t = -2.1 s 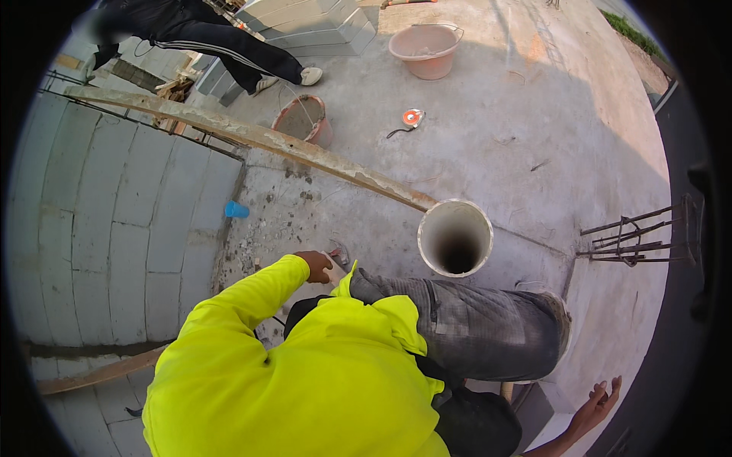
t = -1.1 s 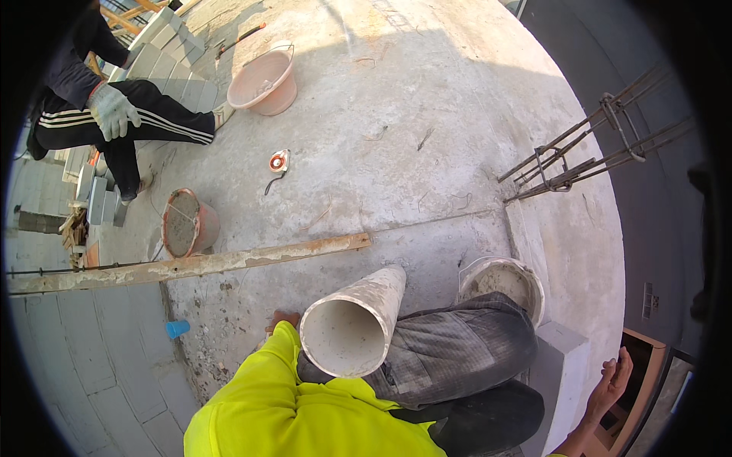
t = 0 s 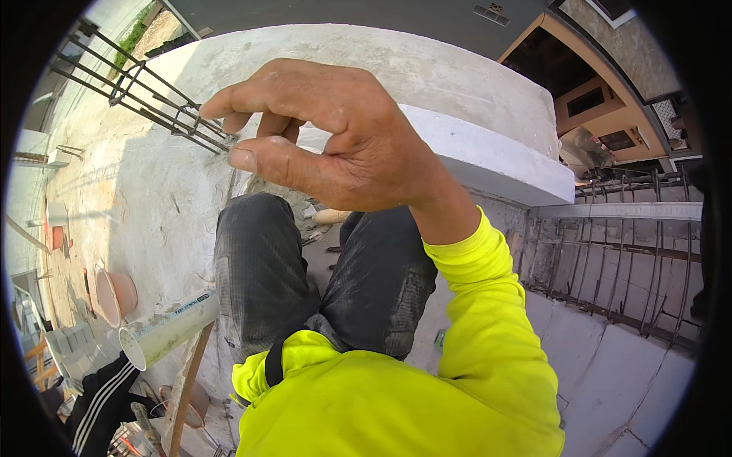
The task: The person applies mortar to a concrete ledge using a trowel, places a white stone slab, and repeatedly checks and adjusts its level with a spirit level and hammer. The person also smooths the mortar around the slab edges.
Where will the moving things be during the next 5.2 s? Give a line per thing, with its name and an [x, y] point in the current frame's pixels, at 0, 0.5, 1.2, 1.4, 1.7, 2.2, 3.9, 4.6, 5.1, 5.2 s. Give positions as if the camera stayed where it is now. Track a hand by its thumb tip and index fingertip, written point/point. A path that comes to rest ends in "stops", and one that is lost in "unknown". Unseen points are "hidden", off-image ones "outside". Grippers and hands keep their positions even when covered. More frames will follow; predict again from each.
red-handled claw hammer: hidden [100, 260] [600, 209] [594, 159] [564, 141] [561, 148] [470, 271] [534, 267] stops
green spirit level: [492, 385] [492, 385] [492, 385] [492, 385] [492, 385] [492, 385] [492, 385] [498, 382] [511, 133] [506, 129]
right hand: [238, 162]/[217, 125] [275, 236]/[248, 174] [585, 255]/[599, 244] [598, 195]/[607, 171] [579, 148]/[574, 132] [580, 158]/[575, 144] [436, 296]/[458, 289] [498, 364]/[511, 376] [501, 170]/[525, 159] [485, 189]/[504, 180]

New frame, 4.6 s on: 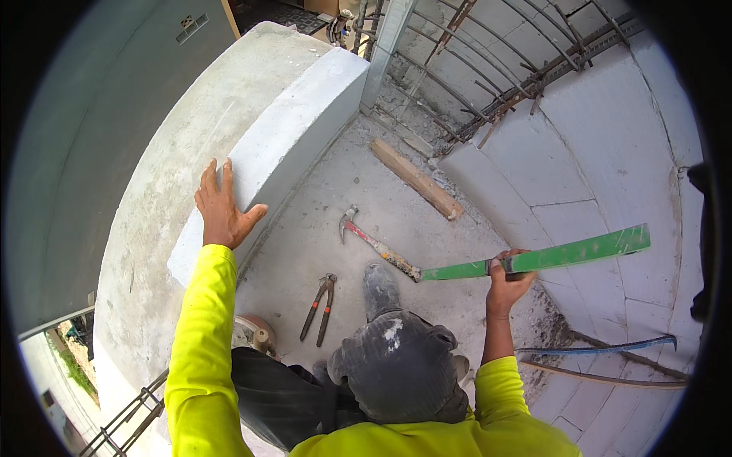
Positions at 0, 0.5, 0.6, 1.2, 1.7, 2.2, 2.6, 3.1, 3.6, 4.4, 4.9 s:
green spirit level: [515, 263] [224, 148] [222, 147] [258, 135] [261, 136] [265, 133] stops
left hand: [267, 209]/[234, 159] [224, 249]/[210, 233] [205, 231]/[194, 217] [225, 199]/[213, 183] [204, 261]/[161, 231] [201, 261]/[181, 243] [200, 260]/[180, 244] [200, 265]/[179, 246] stops
right hand: [494, 257]/[518, 246] [239, 211]/[253, 147] [269, 215]/[281, 168] [395, 245]/[400, 226] [406, 269]/[414, 249] [402, 268]/[409, 248] [393, 257]/[398, 236] [384, 192]/[389, 170] [348, 52]/[325, 35] [364, 43]/[344, 27] [366, 44]/[347, 31]

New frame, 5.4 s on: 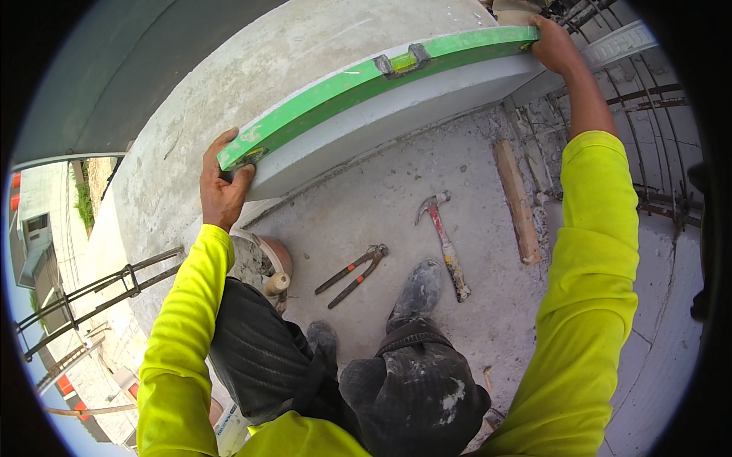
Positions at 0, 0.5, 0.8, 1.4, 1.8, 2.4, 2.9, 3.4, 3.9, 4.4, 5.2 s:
red-handled claw hammer: [445, 243] [445, 243] [444, 242] [442, 253] [310, 229] [253, 196] [221, 193] [218, 182] [205, 187] [218, 193] [247, 171]
green spirit level: [403, 64] [403, 64] [411, 64] [340, 31] [219, 69] [216, 108] stops
right hand: [544, 40]/[532, 18] [541, 44]/[538, 18] [447, 244]/[461, 227] [439, 266]/[453, 248] [368, 250]/[359, 212] [329, 205]/[317, 165] [311, 193]/[285, 150] [310, 190]/[279, 144] [300, 192]/[264, 152] [312, 197]/[277, 152] [343, 189]/[312, 142]

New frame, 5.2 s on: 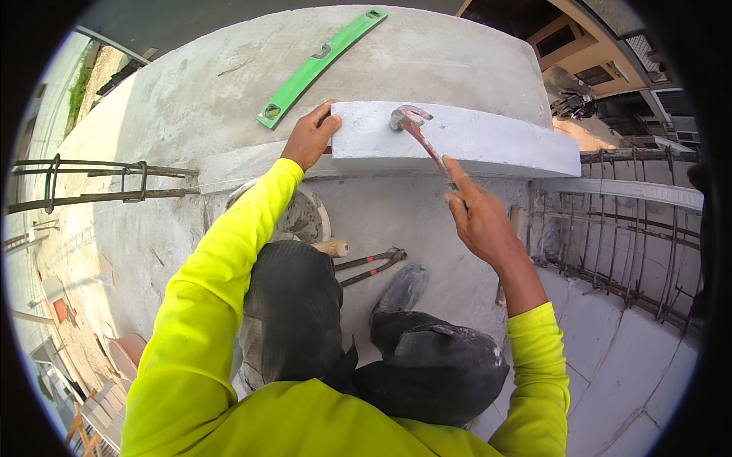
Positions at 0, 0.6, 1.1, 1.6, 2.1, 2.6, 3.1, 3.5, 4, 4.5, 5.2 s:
red-handled claw hammer: [431, 152] [450, 267] [447, 280] [446, 280] [446, 278] [446, 277] [445, 276] [446, 277] [446, 277] [460, 274] [460, 274]
green spirit level: [323, 57] [322, 56] [328, 44] [462, 107] [473, 125] [473, 128] [477, 129] [478, 130] [480, 131] [483, 134] [477, 139]
left hand: [338, 116]/[338, 102] [276, 112]/[257, 96] [269, 104]/[257, 103] [330, 120]/[338, 102] [361, 132]/[367, 112] [316, 146]/[307, 80] [330, 166]/[314, 108] [332, 168]/[318, 109] [339, 169]/[320, 105] [334, 173]/[321, 104] [335, 145]/[341, 120]
right hand: [448, 198]/[449, 154] [449, 292]/[461, 284] [441, 297]/[452, 291] [439, 292]/[450, 288] [439, 293]/[450, 287] [440, 293]/[452, 287] [439, 293]/[451, 287] [439, 293]/[451, 287] [439, 294]/[452, 288] [486, 264]/[499, 256] [572, 168]/[580, 143]

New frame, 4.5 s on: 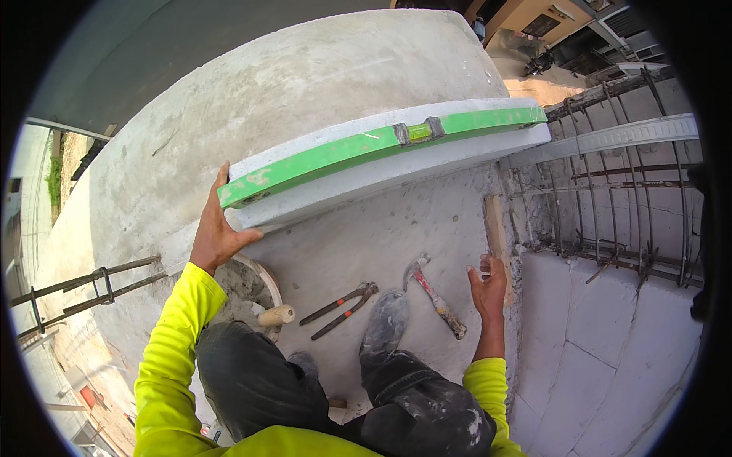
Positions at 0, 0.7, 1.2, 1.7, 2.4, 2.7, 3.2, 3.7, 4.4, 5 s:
green spirit level: [417, 133] [421, 136] [418, 137] [419, 136] [415, 135] [415, 133] [416, 131] [413, 133] [416, 118] [267, 70]
left hand: [262, 235]/[229, 166] [249, 208]/[245, 181] [250, 207]/[248, 184] [254, 206]/[248, 184] [248, 208]/[246, 184] [243, 207]/[243, 180] [244, 206]/[244, 178] [247, 206]/[245, 180] [212, 192]/[207, 168] [184, 152]/[188, 150]
right hand: [470, 271]/[482, 257] [538, 134]/[539, 100] [537, 131]/[537, 108] stops

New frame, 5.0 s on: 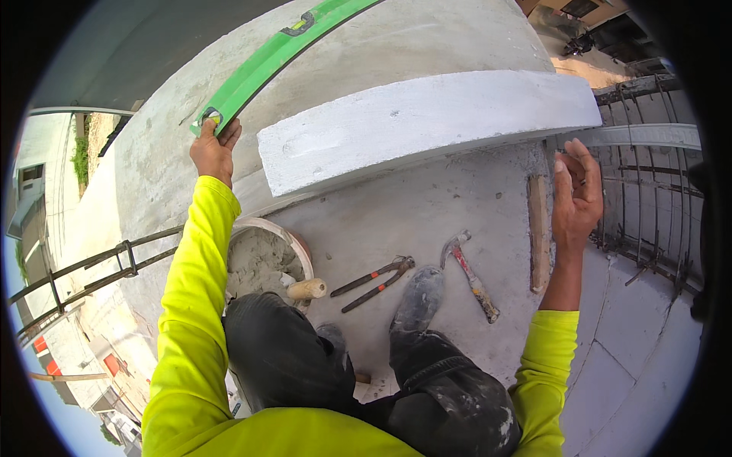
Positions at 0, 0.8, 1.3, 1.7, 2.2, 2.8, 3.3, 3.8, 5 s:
red-handled claw hammer: [470, 276] [469, 274] [478, 286] [478, 294] stops
green spirit level: [297, 33] [304, 66] stops
white stone slab: [432, 120] [432, 120] [432, 120] [432, 120] [407, 124] [412, 108] [400, 87] [399, 91] [426, 90]
wooden-handled trowel: [294, 289] [294, 289] [294, 289] [294, 289] [294, 289] [294, 289] [294, 289] [285, 274] [386, 165]
left hand: [210, 119]/[215, 117] [248, 130]/[242, 134] [311, 204]/[261, 114] [308, 201]/[279, 114] [303, 196]/[286, 113] [291, 170]/[279, 93] [282, 127]/[276, 61] [293, 122]/[284, 57] [281, 127]/[275, 63]
right hand: [560, 165]/[571, 144] [470, 291]/[480, 276] [478, 306]/[490, 293] [490, 197]/[514, 160] [444, 151]/[405, 77] [438, 130]/[401, 61] [395, 121]/[385, 49] [318, 292]/[306, 281] [429, 201]/[410, 183]

